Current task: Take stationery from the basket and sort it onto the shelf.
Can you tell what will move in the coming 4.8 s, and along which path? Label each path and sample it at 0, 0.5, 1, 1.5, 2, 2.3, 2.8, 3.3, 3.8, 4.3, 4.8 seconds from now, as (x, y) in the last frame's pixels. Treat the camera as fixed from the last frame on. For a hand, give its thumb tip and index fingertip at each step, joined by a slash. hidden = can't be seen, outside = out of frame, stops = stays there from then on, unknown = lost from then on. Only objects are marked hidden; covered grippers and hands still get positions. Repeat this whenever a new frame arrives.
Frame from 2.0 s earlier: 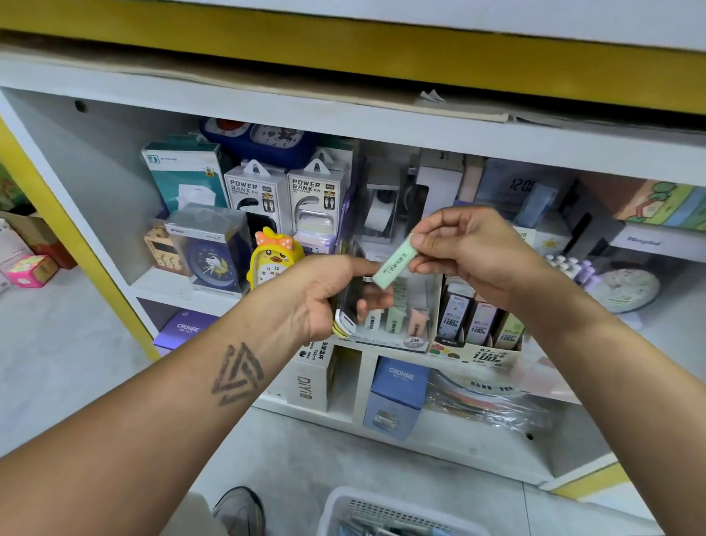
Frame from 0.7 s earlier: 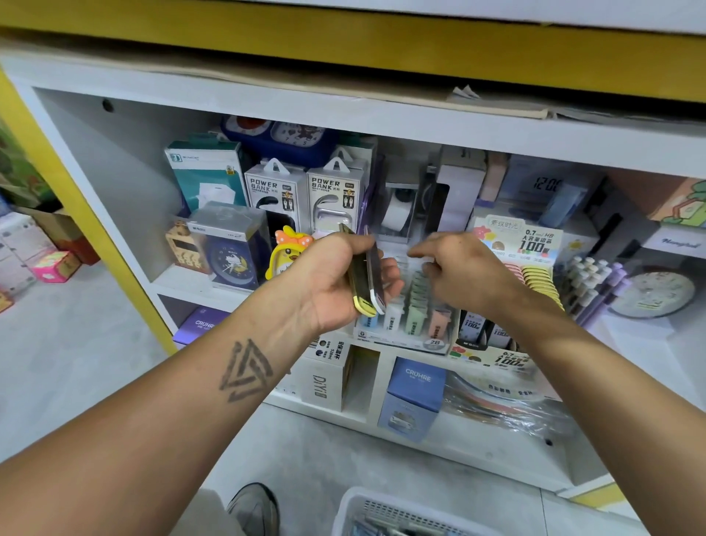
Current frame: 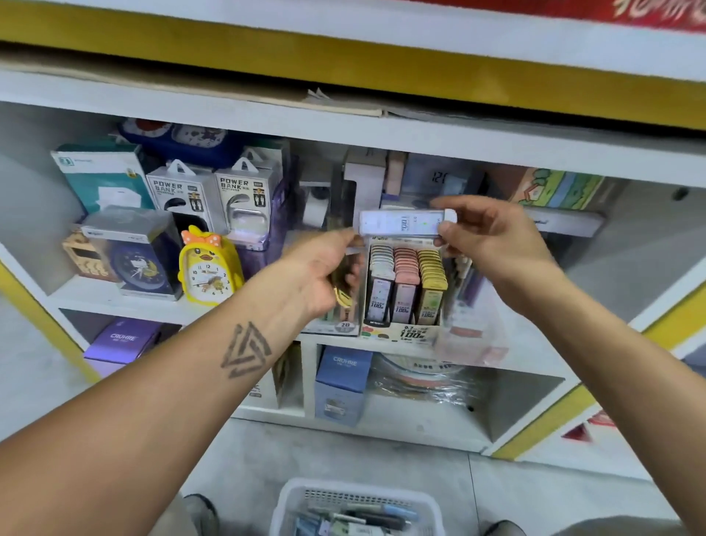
white-capped pencil lead case: (406, 223) (390, 286) (378, 298) stops
yellow-capped pencil lead case: (342, 287) (343, 272) (366, 260) (440, 263) (432, 304) stops
left hand: (356, 231)/(368, 240) (344, 234)/(353, 242) (347, 242)/(347, 245) (379, 273)/(391, 264) (386, 305)/(412, 266) (387, 328)/(411, 308) (336, 527)/(331, 512) outside/(346, 511) outside/(337, 508) outside/(340, 508) outside/(339, 514)
right hand: (438, 228)/(432, 203) (402, 267)/(397, 255) (383, 297)/(366, 255) (445, 242)/(451, 229) (451, 286)/(430, 283) (458, 301)/(435, 293) outside outside/(404, 511) outside/(366, 520) outside/(386, 517) outside/(380, 519)

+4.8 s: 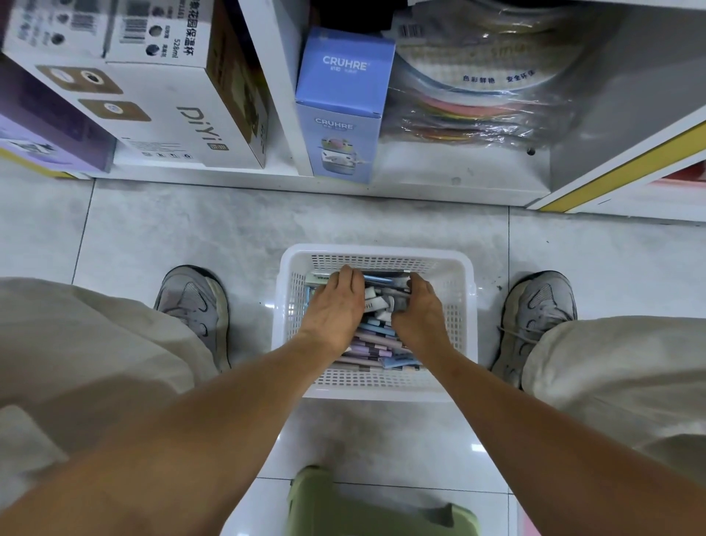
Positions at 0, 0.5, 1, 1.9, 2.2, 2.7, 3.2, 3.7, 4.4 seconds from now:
bunch of erasers, pencils and lead cases: hidden (369, 296) (373, 298) (351, 314) (369, 298) (408, 44) hidden hidden hidden
white eraser: hidden hidden hidden hidden (451, 289) (705, 42) hidden hidden outside
left hand: (337, 317)/(355, 275) (342, 309)/(349, 276) (345, 319)/(359, 288) (357, 330)/(359, 316) (381, 321)/(389, 311) (551, 56)/(543, 49) unknown
right hand: (403, 316)/(402, 278) (390, 313)/(382, 278) (378, 313)/(381, 290) (409, 310)/(416, 307) (450, 310)/(444, 270) outside unknown

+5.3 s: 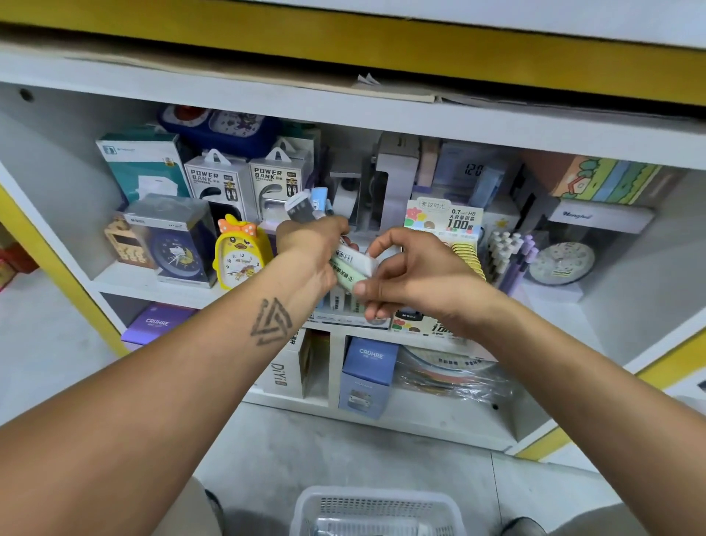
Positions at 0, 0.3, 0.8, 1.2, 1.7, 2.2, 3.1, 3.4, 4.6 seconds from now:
bunch of erasers, pencils and lead cases: (331, 241) (329, 242) (309, 245) (308, 248) (312, 251) (314, 250) (310, 250) (314, 256) (316, 255)
green eraser: (349, 274) (360, 280) (390, 236) (364, 254) (363, 261) hidden hidden hidden hidden
white eraser: (356, 260) (351, 259) (328, 260) (330, 267) (334, 267) (337, 267) (389, 262) (379, 270) (372, 274)
green eraser: hidden hidden (318, 278) (316, 281) (321, 284) (330, 284) (318, 284) (320, 290) (325, 287)
blue eraser: (319, 200) (319, 207) (296, 204) (298, 207) (301, 207) (306, 207) (305, 210) (313, 216) (312, 213)
left hand: (349, 234)/(342, 231) (349, 239)/(343, 237) (324, 238)/(315, 230) (325, 242)/(318, 233) (327, 242)/(318, 233) (333, 240)/(318, 233) (330, 247)/(325, 240) (338, 252)/(333, 247) (336, 247)/(332, 240)
right hand: (359, 293)/(370, 265) (383, 301)/(379, 279) (404, 228)/(399, 221) (387, 242)/(376, 240) (377, 253)/(364, 249) (346, 275)/(354, 270) (403, 248)/(389, 240) (390, 266)/(378, 265) (370, 266)/(361, 270)

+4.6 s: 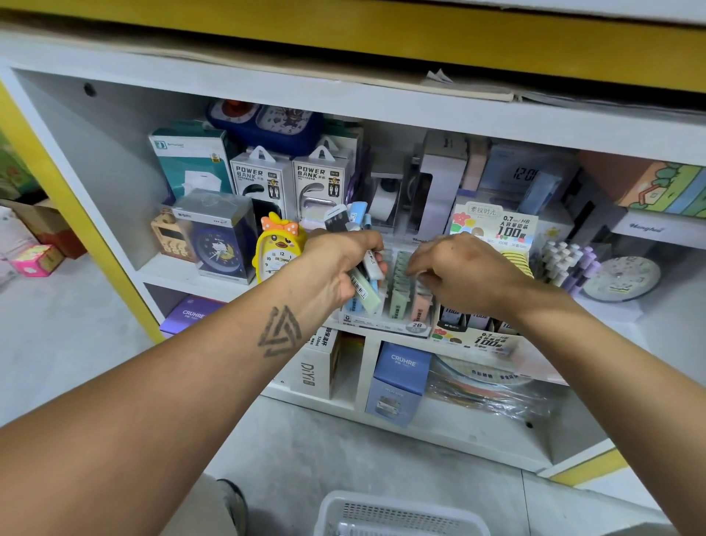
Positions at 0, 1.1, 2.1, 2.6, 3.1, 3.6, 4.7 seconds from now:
bunch of erasers, pencils and lead cases: (359, 259) (360, 251) (352, 255) (350, 256) (386, 266) (404, 274) (309, 257)
green eraser: (366, 292) (439, 237) (409, 239) (405, 252) hidden hidden hidden
blue eraser: (357, 214) (356, 211) (352, 215) (351, 216) (398, 223) (452, 224) (368, 250)
blue mechanical pencil: hidden (372, 273) (363, 273) (360, 275) (388, 291) (406, 299) (317, 270)
white eraser: (373, 266) (372, 264) (364, 270) (360, 272) (393, 285) (408, 290) (314, 270)
left hand: (381, 251)/(376, 244) (383, 247)/(378, 243) (376, 254)/(373, 250) (376, 255)/(372, 252) (414, 266)/(407, 257) (429, 277)/(423, 270) (333, 260)/(328, 255)
right hand: (414, 272)/(404, 276) (428, 261)/(432, 228) (419, 227)/(413, 234) (424, 254)/(414, 253) (397, 216)/(406, 231) (472, 203)/(469, 202) (378, 238)/(380, 231)

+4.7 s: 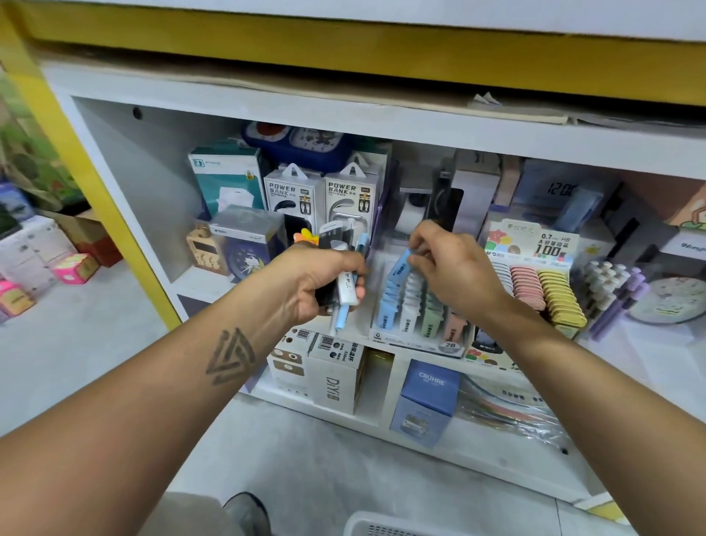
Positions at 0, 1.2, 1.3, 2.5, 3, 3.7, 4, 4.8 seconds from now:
bunch of erasers, pencils and lead cases: (343, 274) (464, 290) (493, 295) (575, 318) (584, 324) (552, 307) (554, 303) (548, 311)
blue mechanical pencil: (351, 287) (476, 306) (506, 308) (653, 308) (653, 300) hidden hidden hidden
gray-white mechanical pencil: hidden hidden (490, 325) (593, 339) (602, 348) (662, 296) (650, 308) (621, 330)
gray-white mechanical pencil: hidden hidden hidden (600, 283) (615, 288) (584, 288) stops
white eraser: (347, 287) (462, 303) (490, 307) (577, 331) (580, 344) (554, 326) (554, 325) (551, 331)
left hand: (366, 277)/(362, 273) (492, 286)/(495, 294) (531, 295)/(541, 303) (616, 322)/(615, 326) (632, 336)/(615, 336) (599, 314)/(563, 297) (597, 314)/(576, 297) (596, 321)/(571, 302)
right hand: (411, 255)/(413, 248) (496, 254)/(497, 249) (534, 255)/(537, 249) (669, 291)/(683, 291) (666, 265)/(648, 263) (701, 261)/(700, 247) (670, 280)/(690, 275) (625, 320)/(618, 317)

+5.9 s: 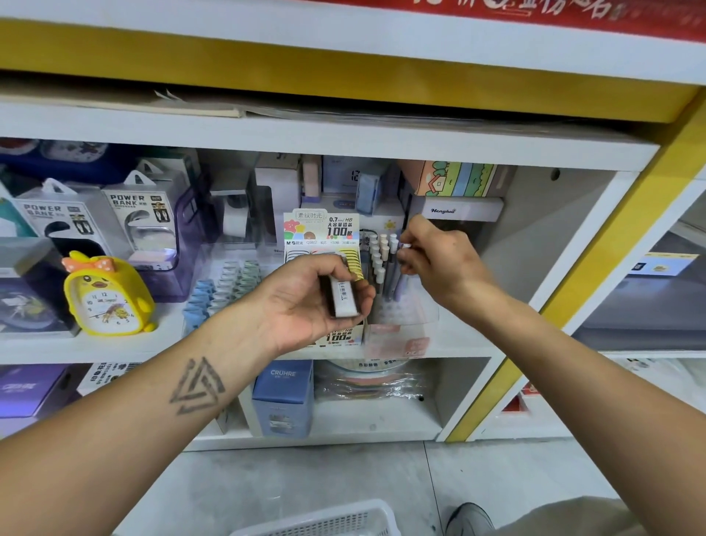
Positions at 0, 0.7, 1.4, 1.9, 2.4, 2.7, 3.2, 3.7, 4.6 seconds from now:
bunch of erasers, pencils and lead cases: (339, 295) (331, 275) (194, 247) (164, 251) (181, 256) (178, 256) (221, 257) hidden hidden
white eraser: (343, 297) (353, 278) (269, 275) (255, 270) (256, 277) (257, 281) hidden hidden hidden
white-capped pencil lead case: hidden hidden hidden hidden hidden hidden (237, 255) (313, 238) (293, 309)
white-capped pencil lead case: hidden hidden hidden hidden hidden hidden (207, 255) (274, 260) (249, 254)
left hand: (354, 285)/(355, 269) (354, 281)/(358, 263) (210, 238)/(220, 238) (177, 252)/(192, 253) (190, 258)/(211, 259) (191, 258)/(208, 260) (237, 260)/(253, 252) (301, 236)/(311, 255) (254, 251)/(263, 246)
right hand: (402, 248)/(408, 247) (359, 238)/(360, 242) (282, 267)/(282, 257) (267, 247)/(258, 245) (260, 270)/(254, 269) (262, 275)/(255, 271) (264, 232)/(246, 234) (347, 235)/(334, 210) (286, 276)/(291, 277)

